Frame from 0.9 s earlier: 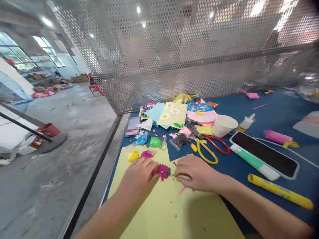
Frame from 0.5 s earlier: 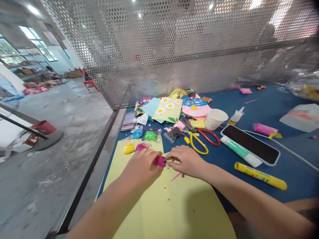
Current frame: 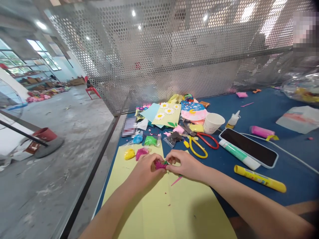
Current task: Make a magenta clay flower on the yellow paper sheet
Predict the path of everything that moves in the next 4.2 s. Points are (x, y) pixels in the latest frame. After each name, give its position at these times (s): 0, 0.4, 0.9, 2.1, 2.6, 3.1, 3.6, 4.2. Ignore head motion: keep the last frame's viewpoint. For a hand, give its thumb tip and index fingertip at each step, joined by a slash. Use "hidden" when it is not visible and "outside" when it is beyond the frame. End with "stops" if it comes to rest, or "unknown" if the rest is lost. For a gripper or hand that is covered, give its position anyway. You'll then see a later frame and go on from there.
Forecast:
magenta clay flower: (160, 164) (161, 166) (160, 162) (165, 159) (164, 173) stops
small magenta clay petal: hidden hidden hidden hidden (149, 166) (148, 166) (163, 166) (152, 161)
small green clay piece: (165, 163) (167, 164) (170, 155) hidden hidden hidden (175, 164) (175, 164)
left hand: (164, 169)/(161, 166) (162, 165)/(161, 166) (158, 161)/(158, 157) (161, 160)/(160, 153) (137, 155)/(142, 146) (149, 169)/(150, 167) (165, 169)/(165, 166) (155, 161)/(155, 163)
right hand: (166, 168)/(166, 164) (166, 171)/(163, 163) (173, 158)/(165, 150) (168, 157)/(163, 153) (168, 166)/(162, 169) (171, 162)/(165, 165) (165, 166)/(164, 167) (176, 148)/(178, 154)

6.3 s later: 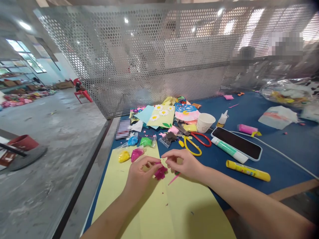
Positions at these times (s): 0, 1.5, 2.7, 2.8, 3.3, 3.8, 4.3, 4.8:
right hand: (166, 163)/(160, 160) (165, 166)/(161, 163) (165, 164)/(163, 167) (165, 165)/(163, 167) (165, 164)/(163, 167) (164, 164)/(164, 166) (164, 166)/(162, 164) (161, 168)/(160, 173)

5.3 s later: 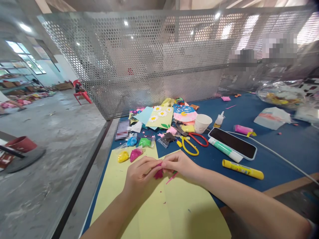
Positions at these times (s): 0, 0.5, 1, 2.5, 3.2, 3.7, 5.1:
small magenta clay petal: (160, 165) (157, 162) hidden (154, 167) (158, 164) (161, 163) (162, 163)
right hand: (159, 166)/(162, 173) (164, 152)/(162, 169) (164, 152)/(164, 169) (162, 158)/(169, 169) (158, 168)/(159, 173) (160, 165)/(161, 169) (160, 163)/(167, 169)

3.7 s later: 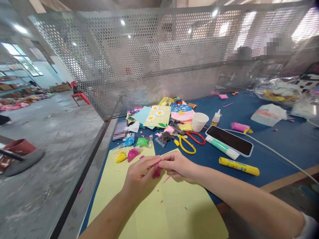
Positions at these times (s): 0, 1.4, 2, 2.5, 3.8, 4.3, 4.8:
right hand: (156, 164)/(158, 168) (157, 163)/(164, 168) (159, 154)/(162, 161) (158, 157)/(166, 164) (157, 159)/(170, 167) (158, 160)/(169, 170) (158, 160)/(167, 169)

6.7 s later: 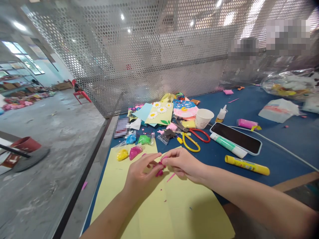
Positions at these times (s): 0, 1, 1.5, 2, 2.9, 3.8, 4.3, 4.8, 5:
magenta clay flower: (160, 173) (160, 173) (160, 173) (160, 173) (160, 173) (161, 167) (159, 168) (154, 162) (153, 160)
small magenta clay petal: (162, 161) (155, 163) (156, 160) (155, 160) (162, 171) (166, 165) (166, 161) (167, 156) (166, 152)
left hand: (162, 164)/(163, 155) (161, 163)/(162, 160) (159, 164)/(157, 154) (156, 163)/(158, 160) (140, 157)/(141, 142) (159, 166)/(164, 161) (160, 169)/(162, 167) (157, 159)/(159, 156) (159, 157)/(155, 149)
right hand: (160, 161)/(162, 164) (162, 155)/(172, 170) (164, 150)/(175, 170) (162, 163)/(159, 156) (163, 172)/(161, 175) (167, 165)/(167, 167) (167, 162)/(167, 162) (168, 155)/(167, 156) (169, 152)/(168, 153)

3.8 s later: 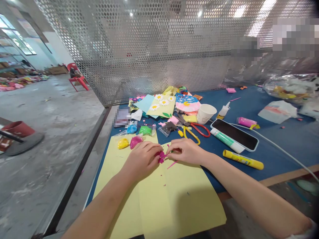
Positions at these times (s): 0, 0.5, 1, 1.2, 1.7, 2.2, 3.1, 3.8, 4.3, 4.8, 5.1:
magenta clay flower: (161, 157) (159, 157) (154, 151) (154, 149) (157, 150) (159, 151) (158, 150) (159, 152) (161, 155) (158, 159) (156, 160)
small magenta clay petal: (165, 155) (167, 151) (167, 146) (167, 143) (164, 145) (163, 148) (162, 150) hidden hidden hidden hidden
left hand: (159, 156)/(164, 151) (160, 159)/(161, 157) (157, 149)/(159, 147) (160, 147)/(156, 139) (163, 150)/(156, 138) (164, 151)/(158, 139) (164, 151)/(159, 139) (164, 152)/(160, 143) (164, 155)/(161, 143) (163, 160)/(165, 157) (158, 155)/(159, 145)
right hand: (167, 155)/(167, 157) (168, 152)/(167, 153) (169, 146)/(168, 147) (170, 143)/(168, 144) (167, 146)/(164, 147) (167, 148)/(164, 148) (162, 152)/(163, 154) (164, 154)/(163, 155) (166, 145)/(165, 148) (170, 139)/(166, 142) (170, 139)/(166, 141)

